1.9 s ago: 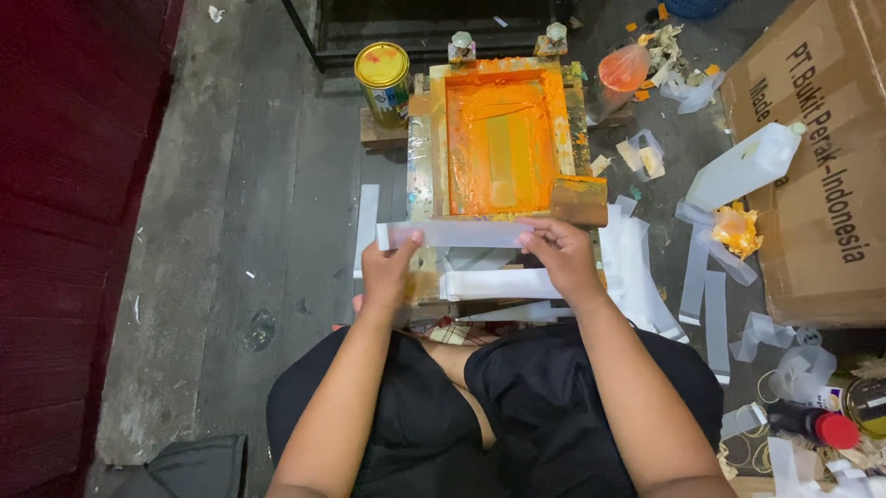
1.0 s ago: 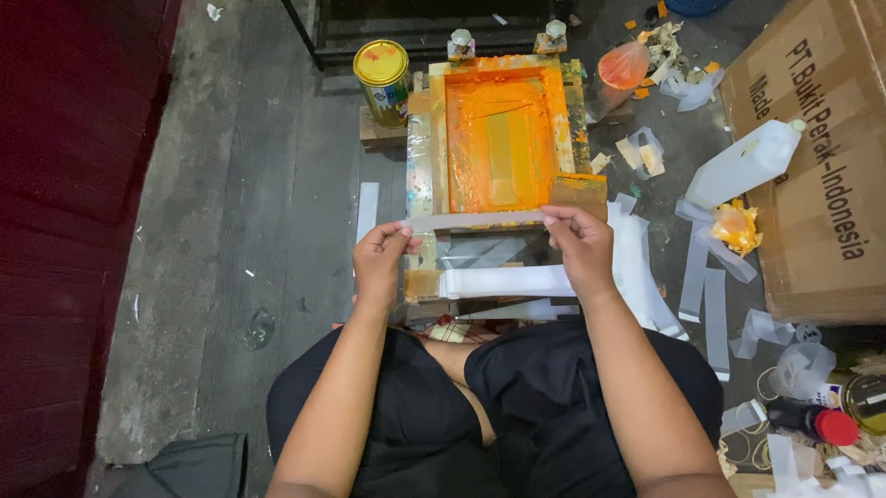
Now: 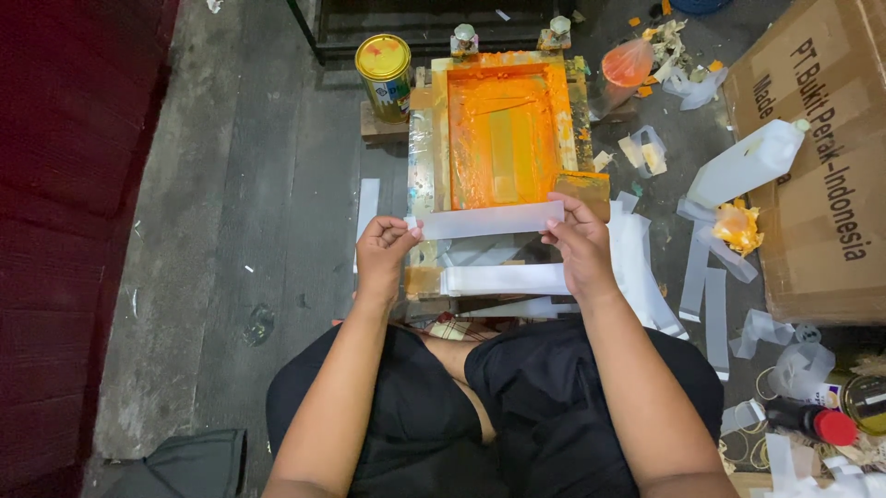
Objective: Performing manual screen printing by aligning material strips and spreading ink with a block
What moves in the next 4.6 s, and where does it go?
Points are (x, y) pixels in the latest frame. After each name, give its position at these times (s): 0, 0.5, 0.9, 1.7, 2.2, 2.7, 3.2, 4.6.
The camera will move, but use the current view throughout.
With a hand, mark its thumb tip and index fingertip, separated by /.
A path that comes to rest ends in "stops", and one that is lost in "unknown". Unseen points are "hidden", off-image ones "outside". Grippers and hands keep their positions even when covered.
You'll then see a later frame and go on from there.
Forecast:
translucent white plastic strip: (487, 220) (496, 233) (500, 228) (546, 252) (538, 250) (493, 241) (461, 235) (455, 231)
left hand: (420, 229)/(405, 224) (435, 238)/(424, 233) (431, 237)/(421, 232) (461, 261)/(471, 248) (449, 247)/(464, 248) (406, 223)/(421, 239) (381, 222)/(389, 241) (403, 229)/(407, 207)
right hand: (550, 221)/(552, 197) (524, 244)/(517, 219) (555, 234)/(532, 203) (492, 262)/(483, 255) (503, 251)/(499, 237) (514, 242)/(513, 239) (521, 234)/(520, 225) (530, 231)/(525, 219)

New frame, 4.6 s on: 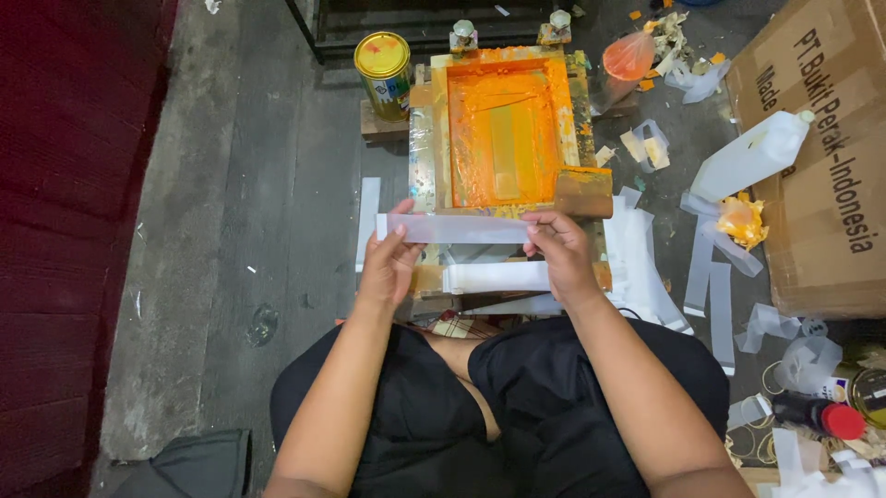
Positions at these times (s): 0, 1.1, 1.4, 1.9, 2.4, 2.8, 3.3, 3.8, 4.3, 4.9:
translucent white plastic strip: (455, 228) (415, 259) (434, 252) (458, 229) (454, 218) (472, 220) (511, 215) (533, 224) (519, 230) (512, 272)
left hand: (403, 227)/(407, 205) (485, 261)/(476, 256) (468, 251)/(458, 243) (416, 229)/(413, 241) (409, 220)/(420, 218) (419, 224)/(424, 223) (477, 278)/(469, 245) (515, 303)/(522, 249) (510, 295)/(511, 251) (507, 328)/(509, 284)
right hand: (531, 227)/(526, 215) (484, 270)/(475, 248) (497, 259)/(489, 238) (528, 233)/(524, 211) (525, 230)/(528, 205) (537, 220)/(552, 193) (562, 163)/(575, 139) (553, 155)/(565, 131) (552, 221)/(568, 137) (561, 210)/(569, 169)

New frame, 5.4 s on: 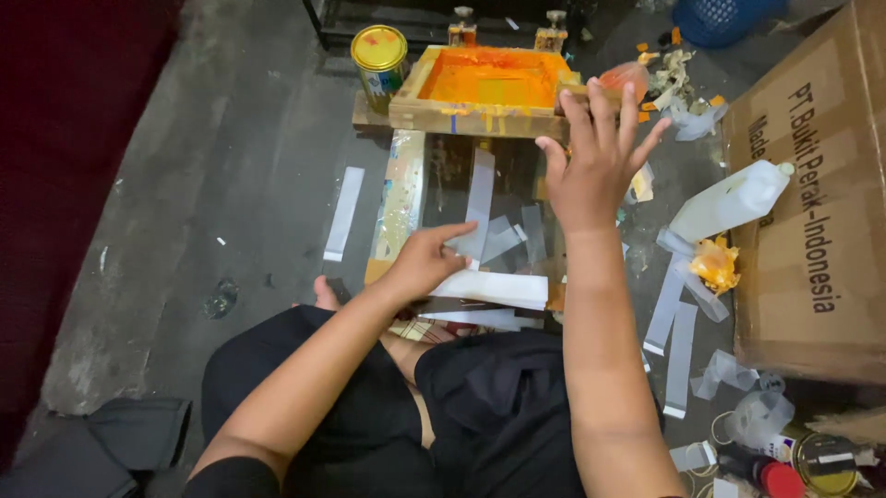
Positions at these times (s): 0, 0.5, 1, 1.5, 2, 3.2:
translucent white plastic strip: (479, 208) (482, 187) (476, 190) (474, 193) (468, 213) hidden
wooden screen printing frame with orange ink: (489, 87) (484, 84) (483, 85) (486, 95) (483, 124) (471, 137)
wooden squeegee block: (587, 101) (580, 93) (578, 102) (574, 120) (548, 178) (498, 137)
left hand: (468, 261)/(477, 223) (478, 255)/(481, 225) (482, 263)/(475, 228) (481, 262)/(474, 223) (421, 243)/(428, 215) (403, 203)/(398, 181)
right hand: (541, 135)/(561, 98) (539, 133)/(557, 101) (535, 144)/(556, 111) (532, 165)/(555, 127) (522, 224)/(539, 154) (505, 152)/(494, 145)

